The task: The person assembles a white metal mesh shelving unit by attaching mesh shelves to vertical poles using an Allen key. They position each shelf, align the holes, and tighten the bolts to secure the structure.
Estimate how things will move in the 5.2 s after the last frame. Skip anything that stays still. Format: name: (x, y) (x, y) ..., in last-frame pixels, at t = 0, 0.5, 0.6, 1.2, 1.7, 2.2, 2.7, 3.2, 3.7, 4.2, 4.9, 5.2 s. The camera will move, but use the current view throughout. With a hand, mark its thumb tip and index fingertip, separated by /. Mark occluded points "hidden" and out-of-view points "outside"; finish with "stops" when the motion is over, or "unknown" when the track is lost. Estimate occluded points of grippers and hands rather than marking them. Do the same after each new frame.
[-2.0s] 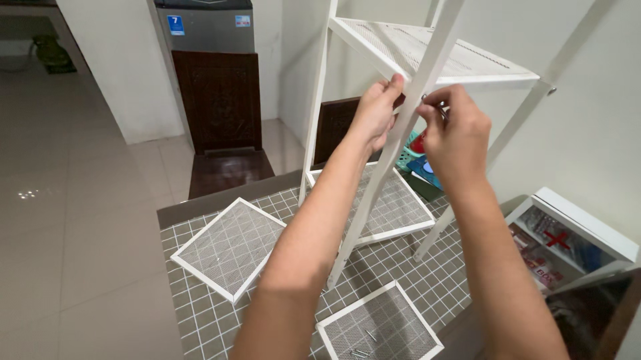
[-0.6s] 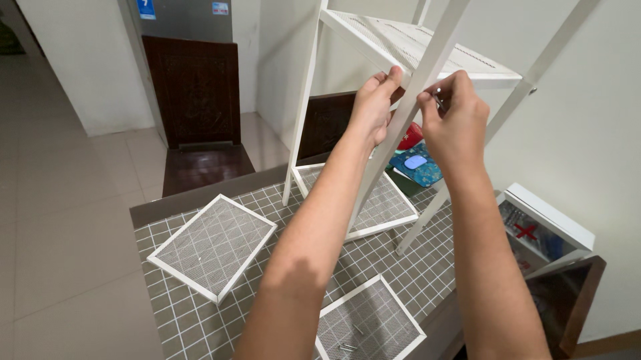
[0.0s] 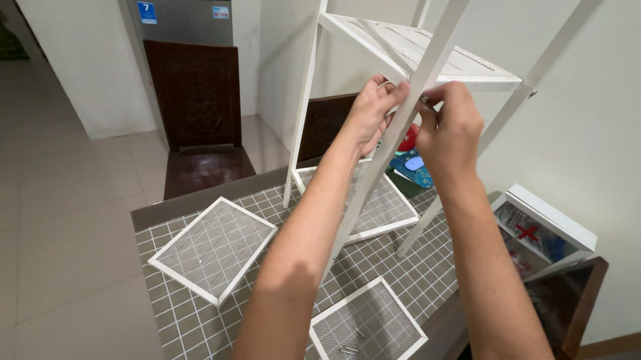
silver Allen key: hidden hidden hidden (446, 126) (431, 104) (435, 103) (434, 99) (423, 103) (425, 101) (422, 100) (432, 98) (417, 105)
left hand: (404, 83)/(400, 75) (397, 82)/(397, 71) (396, 81)/(395, 70) (396, 83)/(397, 73) (398, 83)/(397, 73) (399, 82)/(399, 72) (394, 83)/(394, 70) stops
right hand: (426, 103)/(434, 102) (418, 96)/(429, 100) (419, 99)/(427, 98) (458, 97)/(453, 97) (453, 94)/(457, 94) (455, 96)/(461, 97) (443, 102)/(447, 103) (424, 112)/(425, 112) (419, 110)/(419, 113) (396, 115)/(410, 114) (445, 88)/(447, 90) (395, 124)/(409, 132)

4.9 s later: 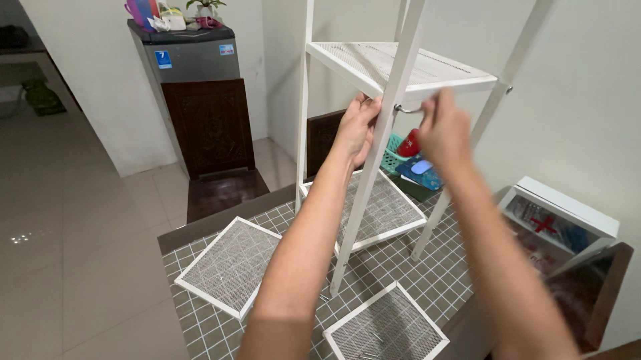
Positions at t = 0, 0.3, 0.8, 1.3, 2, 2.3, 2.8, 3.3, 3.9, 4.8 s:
silver Allen key: (412, 111) (399, 118) (408, 115) (413, 113) (395, 124) (412, 110) (398, 122) (392, 124) (398, 116) (403, 121)
right hand: (422, 101)/(425, 103) (381, 136)/(395, 143) (411, 126)/(416, 125) (423, 113)/(428, 118) (385, 146)/(389, 140) (423, 94)/(428, 106) (384, 138)/(395, 150) (379, 140)/(393, 144) (374, 123)/(382, 126) (381, 125)/(392, 137)

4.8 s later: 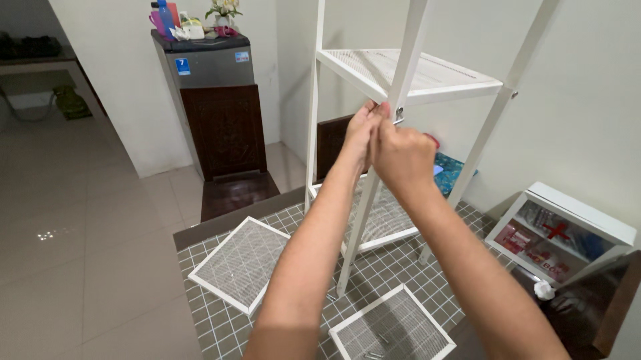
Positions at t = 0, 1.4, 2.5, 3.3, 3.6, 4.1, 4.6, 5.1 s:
silver Allen key: (398, 122) (302, 291) (288, 209) (290, 150) (309, 142) (335, 108) (361, 88) (360, 93)
silver Allen key: hidden hidden hidden (297, 138) (349, 125) (366, 112) (386, 98) (383, 104)
left hand: (384, 103)/(387, 96) (251, 304)/(256, 280) (239, 166)/(248, 165) (300, 130)/(302, 136) (350, 117)/(352, 122) (397, 94)/(409, 109) (369, 96)/(393, 99) (364, 103)/(383, 104)
right hand: (376, 126)/(387, 137) (303, 309)/(300, 294) (284, 211)/(288, 211) (287, 151)/(290, 150) (304, 145)/(308, 143) (332, 110)/(335, 108) (360, 89)/(358, 86) (357, 93)/(356, 93)

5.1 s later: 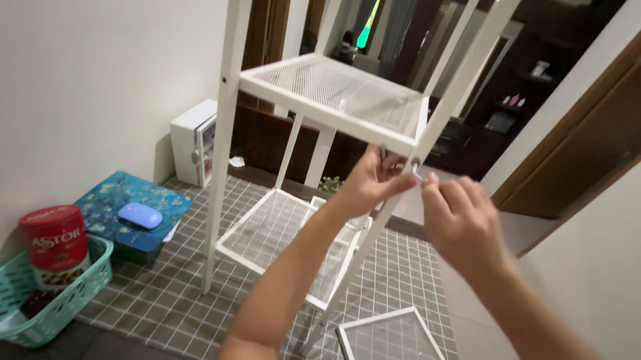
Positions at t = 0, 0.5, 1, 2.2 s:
left hand: (413, 179)/(408, 142) (406, 181)/(403, 146) (400, 189)/(402, 150) (406, 188)/(402, 146)
right hand: (431, 179)/(432, 182) (412, 193)/(414, 193) (375, 189)/(382, 175) (406, 251)/(400, 237)

